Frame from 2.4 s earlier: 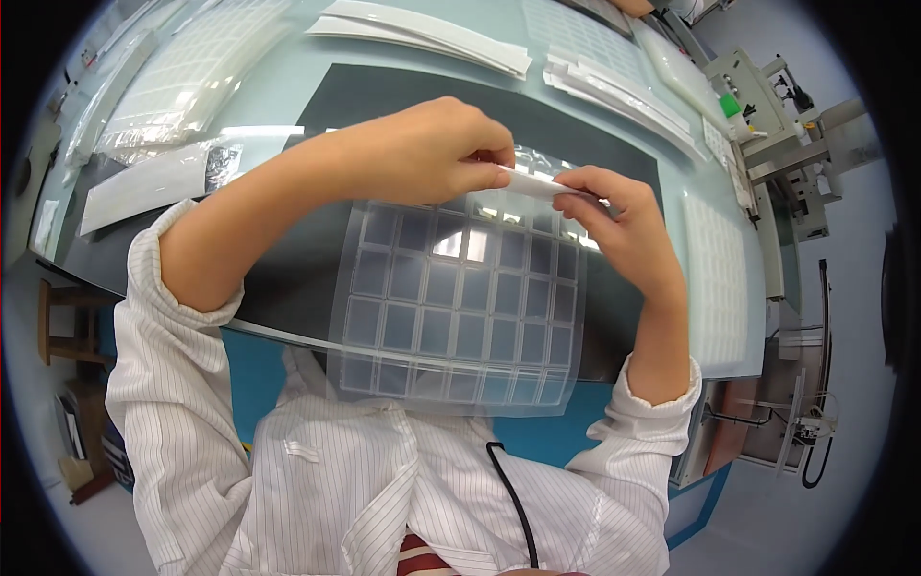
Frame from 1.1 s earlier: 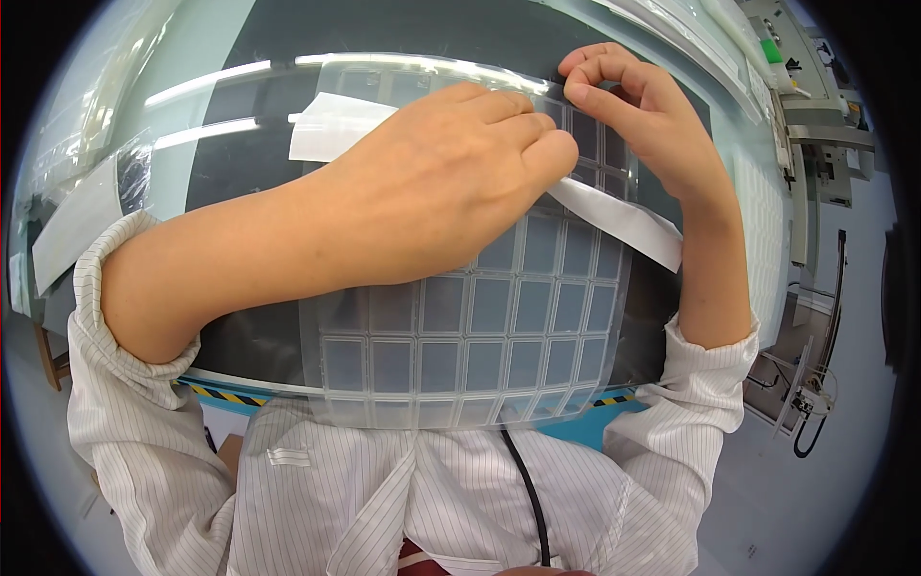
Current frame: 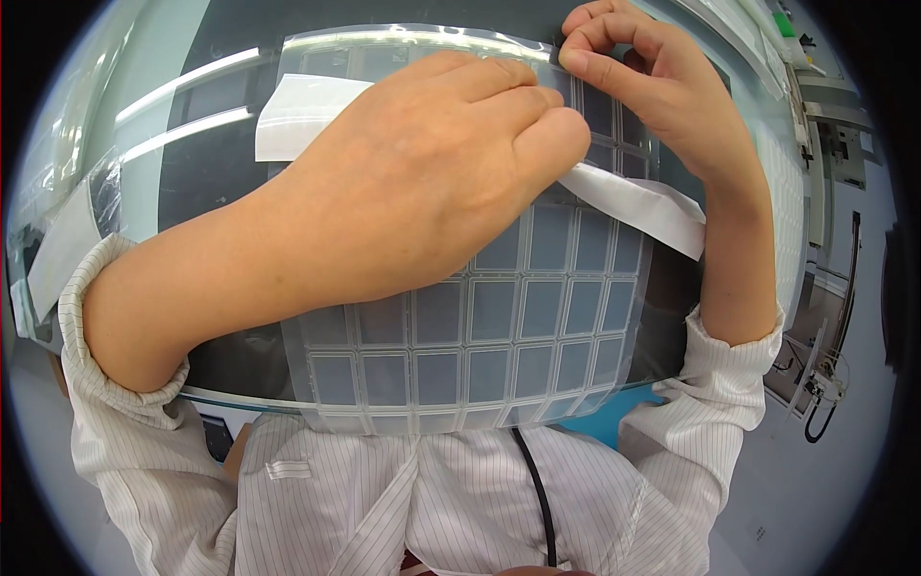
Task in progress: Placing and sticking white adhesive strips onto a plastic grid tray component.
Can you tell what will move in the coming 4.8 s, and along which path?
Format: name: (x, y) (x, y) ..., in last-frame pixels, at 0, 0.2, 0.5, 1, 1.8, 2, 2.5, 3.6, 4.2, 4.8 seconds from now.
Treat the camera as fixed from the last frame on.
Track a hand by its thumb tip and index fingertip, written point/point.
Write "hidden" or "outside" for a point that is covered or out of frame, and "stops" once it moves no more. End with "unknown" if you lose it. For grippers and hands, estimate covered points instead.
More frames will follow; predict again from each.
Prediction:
white adhesive backing strip: (497, 151) (496, 150) (491, 148) (490, 146) (488, 142) (488, 142) (489, 128) (526, 161) stops
left hand: (498, 168)/(533, 145) (499, 167)/(534, 144) (496, 165)/(535, 139) (500, 166)/(531, 140) (502, 163)/(539, 135) (501, 165)/(537, 137) (512, 148)/(527, 129) (548, 203)/(571, 172) (546, 185)/(564, 160) (545, 181)/(564, 159)
right hand: (563, 62)/(573, 71) (561, 67)/(576, 73) (563, 60)/(573, 69) (565, 55)/(570, 65) (574, 57)/(575, 66) (570, 53)/(574, 66) (597, 46)/(592, 44) (608, 58)/(606, 67) (599, 57)/(603, 69) (601, 63)/(606, 72)

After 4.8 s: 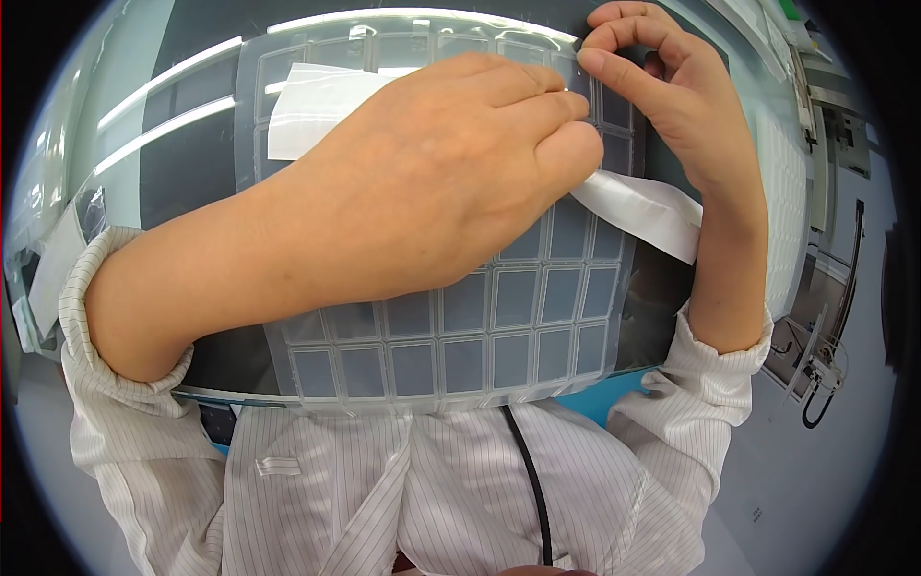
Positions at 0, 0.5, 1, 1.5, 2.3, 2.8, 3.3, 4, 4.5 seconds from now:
white adhesive backing strip: (497, 151) (498, 145) (491, 146) (497, 112) (517, 199) (553, 181) (557, 179) (564, 177) (557, 173)
clear plastic grid tray: (439, 216) (440, 218) (437, 219) (438, 236) (451, 221) (459, 197) (459, 190) (469, 196) (461, 194)
left hand: (521, 177)/(540, 155) (526, 167)/(539, 149) (535, 185)/(525, 171) (527, 133)/(526, 122) (530, 219)/(548, 206) (555, 211)/(585, 194) unknown
right hand: (584, 46)/(591, 56) (588, 49)/(593, 57) (580, 52)/(583, 53) (639, 80)/(626, 77) (666, 99)/(651, 98) (631, 108)/(631, 113) (632, 103)/(633, 105) (643, 122)/(641, 112) (636, 111)/(641, 106)

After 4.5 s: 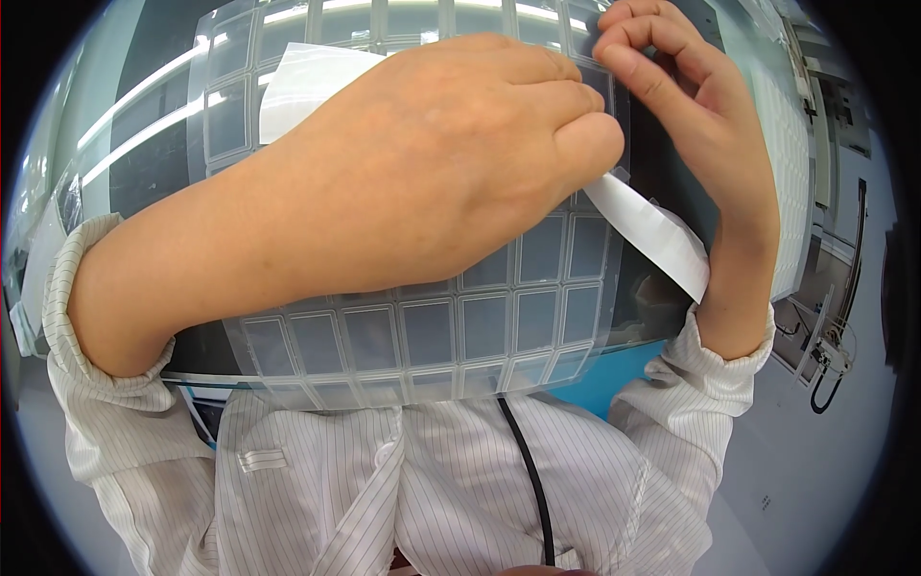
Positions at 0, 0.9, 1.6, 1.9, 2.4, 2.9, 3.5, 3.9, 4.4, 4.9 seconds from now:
white adhesive backing strip: (504, 137) (446, 87) (479, 88) (480, 87) (478, 87) (484, 84) (475, 83) (472, 82) (471, 76) (411, 15)
clear plastic grid tray: (409, 173) (384, 194) (384, 194) (384, 194) (389, 193) (399, 188) (401, 180) (400, 179) (405, 172) (407, 164)
left hand: (522, 168)/(535, 149) (475, 102)/(466, 92) (505, 115)/(527, 91) (508, 110)/(521, 90) (518, 112)/(523, 96) (526, 109)/(528, 96) (514, 128)/(521, 94) (513, 126)/(517, 95) (514, 117)/(516, 85) (405, 34)/(373, 35)
right hand: (593, 62)/(600, 58) (663, 66)/(637, 61) (569, 9)/(578, 20) (566, 5)/(577, 15) (566, 10)/(580, 16) (582, 2)/(587, 16) (573, 7)/(588, 10) (578, 1)/(580, 12) outside (595, 52)/(583, 23)

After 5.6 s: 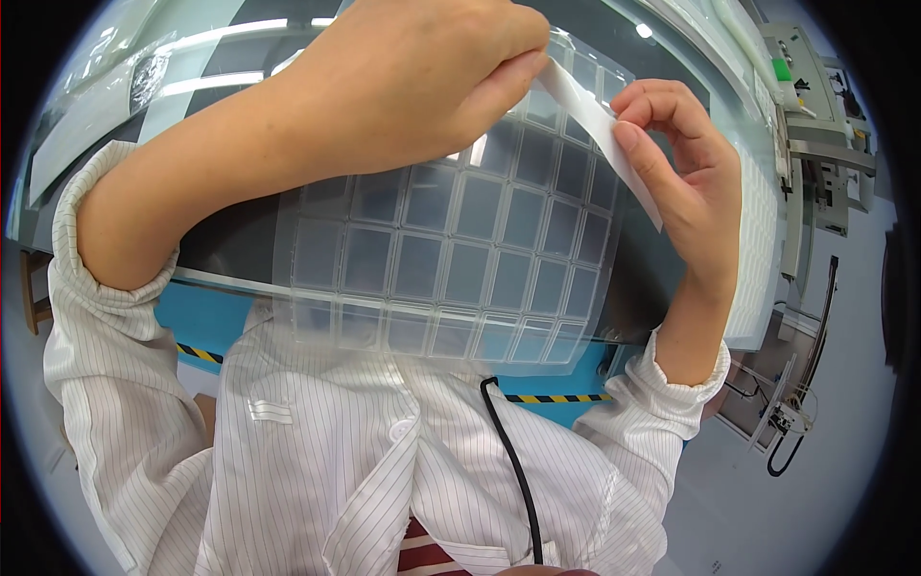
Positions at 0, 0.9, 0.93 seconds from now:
white adhesive backing strip: (518, 58) (529, 164) (529, 163)
left hand: (514, 71)/(484, 66) (543, 201)/(549, 178) (546, 202)/(555, 173)

